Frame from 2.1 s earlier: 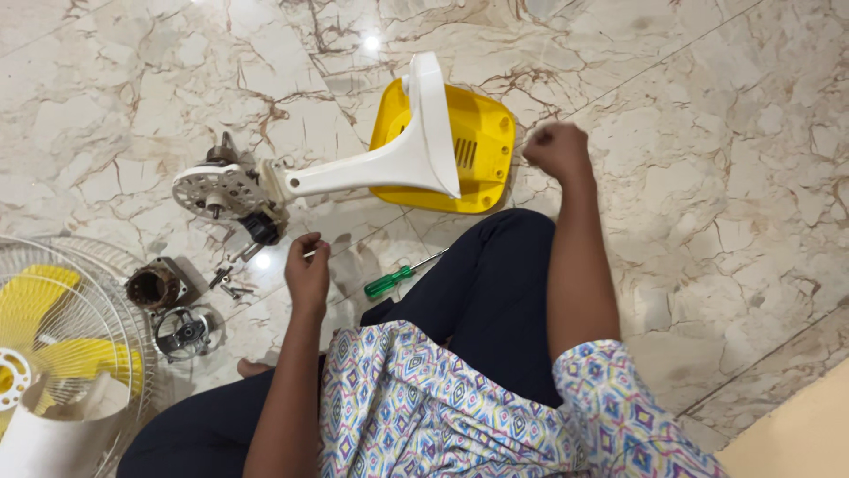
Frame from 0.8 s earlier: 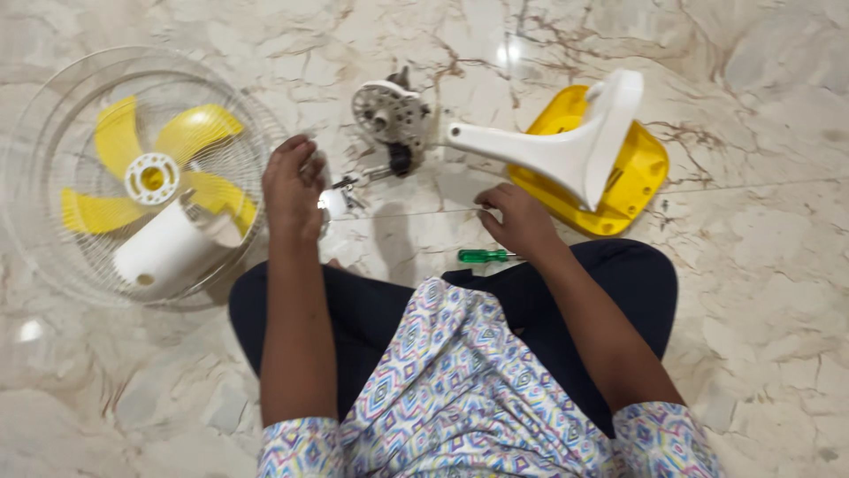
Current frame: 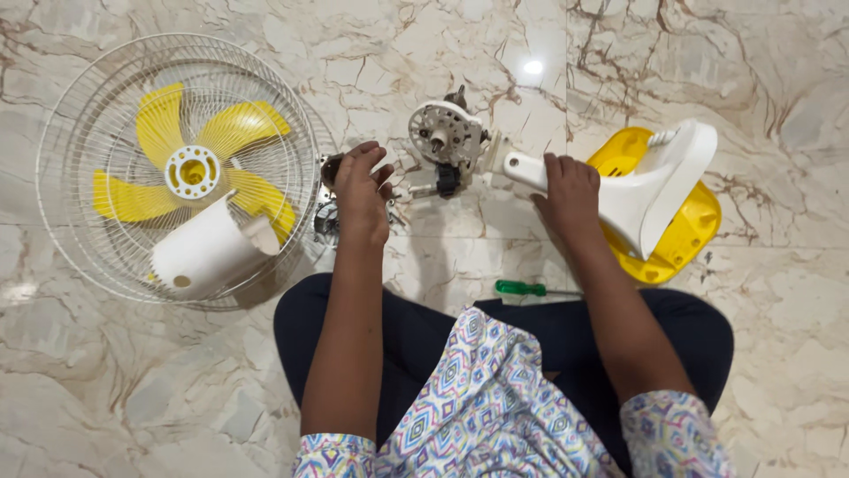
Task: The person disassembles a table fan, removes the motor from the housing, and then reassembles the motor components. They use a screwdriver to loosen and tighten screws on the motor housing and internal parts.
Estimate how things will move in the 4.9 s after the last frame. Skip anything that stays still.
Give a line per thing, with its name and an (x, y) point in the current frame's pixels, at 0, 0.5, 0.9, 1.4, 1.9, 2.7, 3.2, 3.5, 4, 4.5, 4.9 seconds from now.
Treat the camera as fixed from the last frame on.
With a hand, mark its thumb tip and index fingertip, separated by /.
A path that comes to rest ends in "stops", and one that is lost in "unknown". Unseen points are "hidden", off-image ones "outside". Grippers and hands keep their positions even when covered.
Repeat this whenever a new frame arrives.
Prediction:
white fan stand with motor head: (604, 194) (626, 194) (651, 200) (640, 206) (627, 207) (631, 196) (627, 206) (631, 216) (647, 223) (649, 189) (637, 209)
left hand: (375, 155)/(374, 148) (380, 158)/(380, 152) (381, 161)/(382, 157) (382, 161)/(383, 159) (417, 170)/(411, 181) (413, 154)/(438, 170) (423, 157)/(439, 164) (455, 178)/(451, 195) (474, 214)/(460, 207) (473, 221)/(460, 192) (470, 225)/(455, 195)
right hand: (532, 199)/(547, 155) (547, 192)/(558, 159) (583, 211)/(583, 178) (570, 215)/(572, 179) (521, 208)/(538, 176) (523, 219)/(534, 182) (526, 225)/(533, 189) (533, 233)/(537, 195) (556, 245)/(554, 204) (551, 199)/(546, 175) (537, 213)/(539, 184)

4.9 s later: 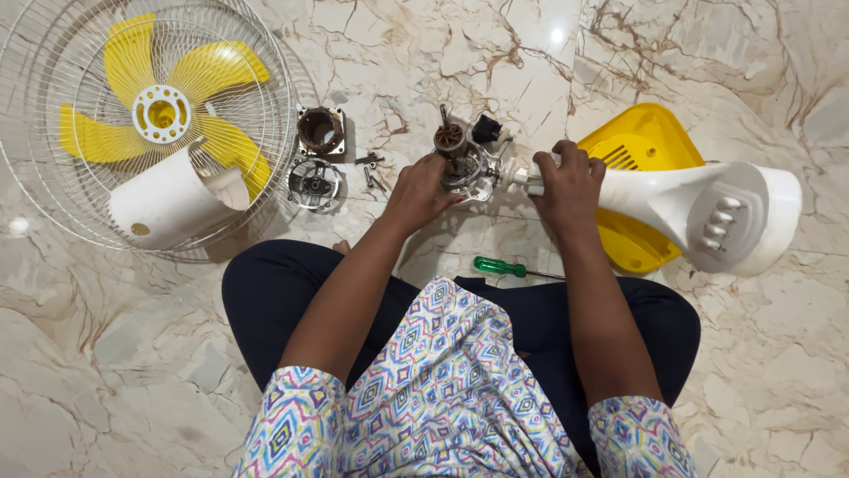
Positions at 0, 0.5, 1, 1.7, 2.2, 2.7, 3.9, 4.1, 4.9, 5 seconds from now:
white fan stand with motor head: (637, 194) (641, 190) (639, 179) (646, 174) (625, 164) (623, 148) (624, 160) (625, 160) (623, 170) (618, 162)
green-handled screwdriver: (517, 271) (517, 271) (489, 259) (538, 133) (500, 122) (509, 123) (517, 229) (518, 241) (512, 249) (516, 250)
left hand: (461, 198)/(448, 166) (461, 214)/(425, 160) (462, 217)/(428, 153) (458, 170)/(450, 141) (462, 172)/(453, 144) (462, 171)/(442, 126) (459, 174)/(444, 139) (455, 179)/(441, 147) (436, 169)/(449, 131) (432, 168)/(446, 130)
right hand: (533, 191)/(536, 160) (539, 199)/(539, 167) (487, 268)/(495, 244) (558, 141)/(601, 106) (513, 143)/(540, 113) (528, 141)/(559, 123) (496, 217)/(491, 205) (469, 245)/(463, 237) stops

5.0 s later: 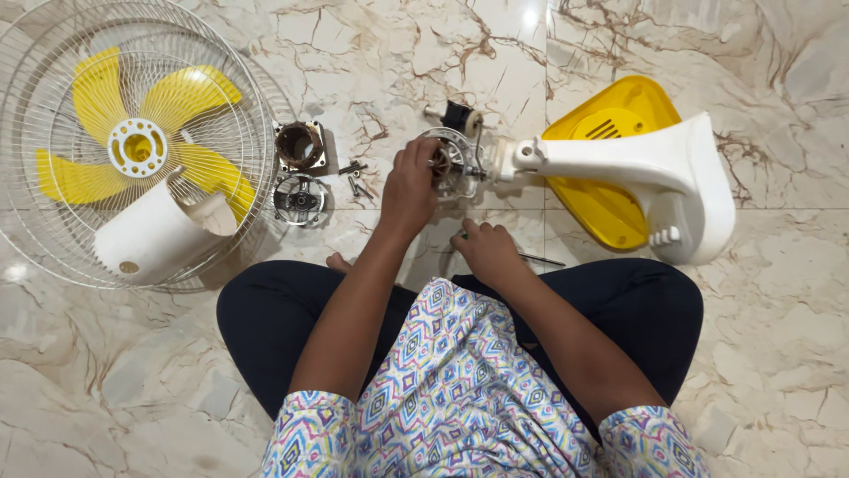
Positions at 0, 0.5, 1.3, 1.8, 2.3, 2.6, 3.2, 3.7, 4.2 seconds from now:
square motor stator with copper windings: (300, 145) (300, 145) (300, 145) (300, 145) (300, 145) (300, 145) (300, 145) (321, 147) (327, 151)
left hand: (425, 181)/(436, 141) (429, 181)/(430, 139) (455, 179)/(428, 149) (451, 184)/(431, 142) (452, 195)/(433, 155) (456, 194)/(434, 157) (439, 208)/(425, 162) (327, 181)/(292, 126) (307, 154)/(314, 133)
right hand: (472, 254)/(459, 242) (514, 224)/(513, 204) (488, 195)/(490, 163) (488, 195)/(485, 175) (482, 191)/(482, 177) (480, 196)/(482, 179) (485, 195)/(484, 180) (489, 195)/(487, 182) (488, 202)/(487, 188)

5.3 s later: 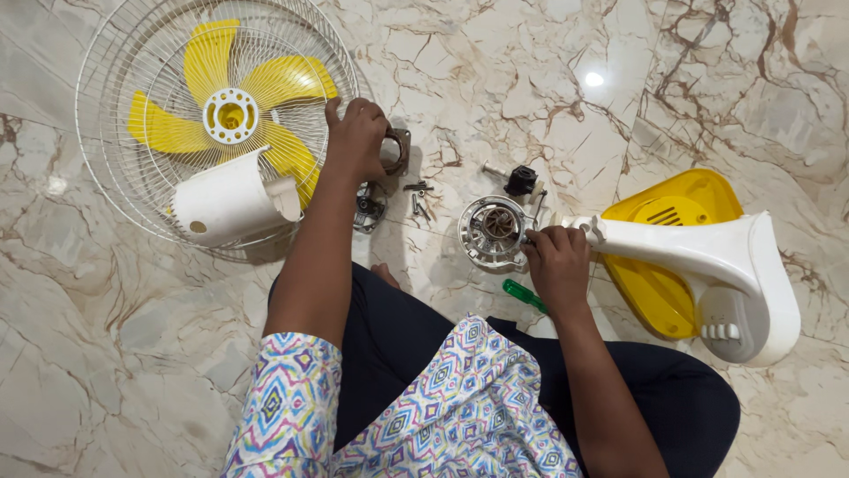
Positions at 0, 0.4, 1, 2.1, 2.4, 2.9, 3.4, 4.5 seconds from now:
square motor stator with copper windings: (390, 151) (414, 144) (461, 185) (513, 209) (518, 215) (519, 216) (519, 218) (524, 222)
left hand: (380, 172)/(383, 136) (409, 172)/(399, 122) (420, 204)/(443, 155) (512, 229)/(487, 178) (520, 235)/(502, 182) (511, 239)/(505, 184) (500, 239)/(513, 185) (510, 244)/(511, 190)

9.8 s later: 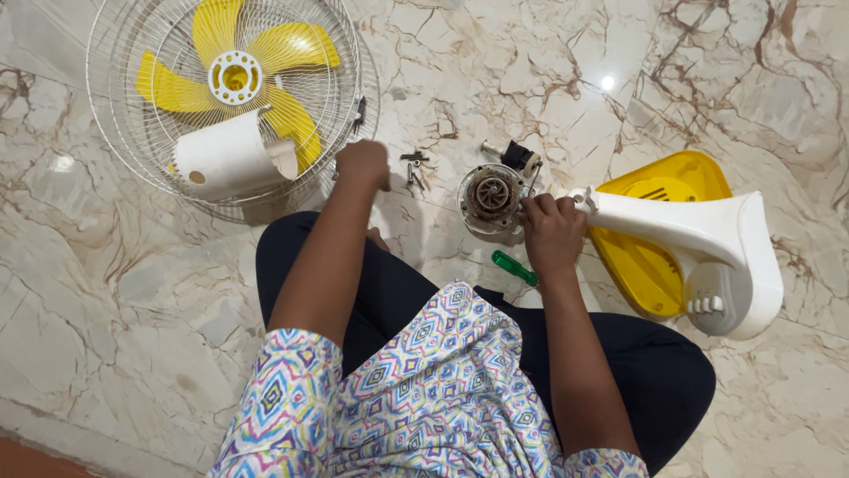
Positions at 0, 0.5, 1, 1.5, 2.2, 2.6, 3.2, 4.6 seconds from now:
round metal motor end cover: (377, 159) (394, 151) (492, 177) (499, 182) stops
left hand: (386, 189)/(378, 167) (387, 154)/(383, 152) (457, 168)/(468, 161) (467, 179)/(477, 173) (466, 180)/(475, 173) (465, 180)/(474, 173) (465, 189)/(474, 185) (494, 221)/(492, 155)

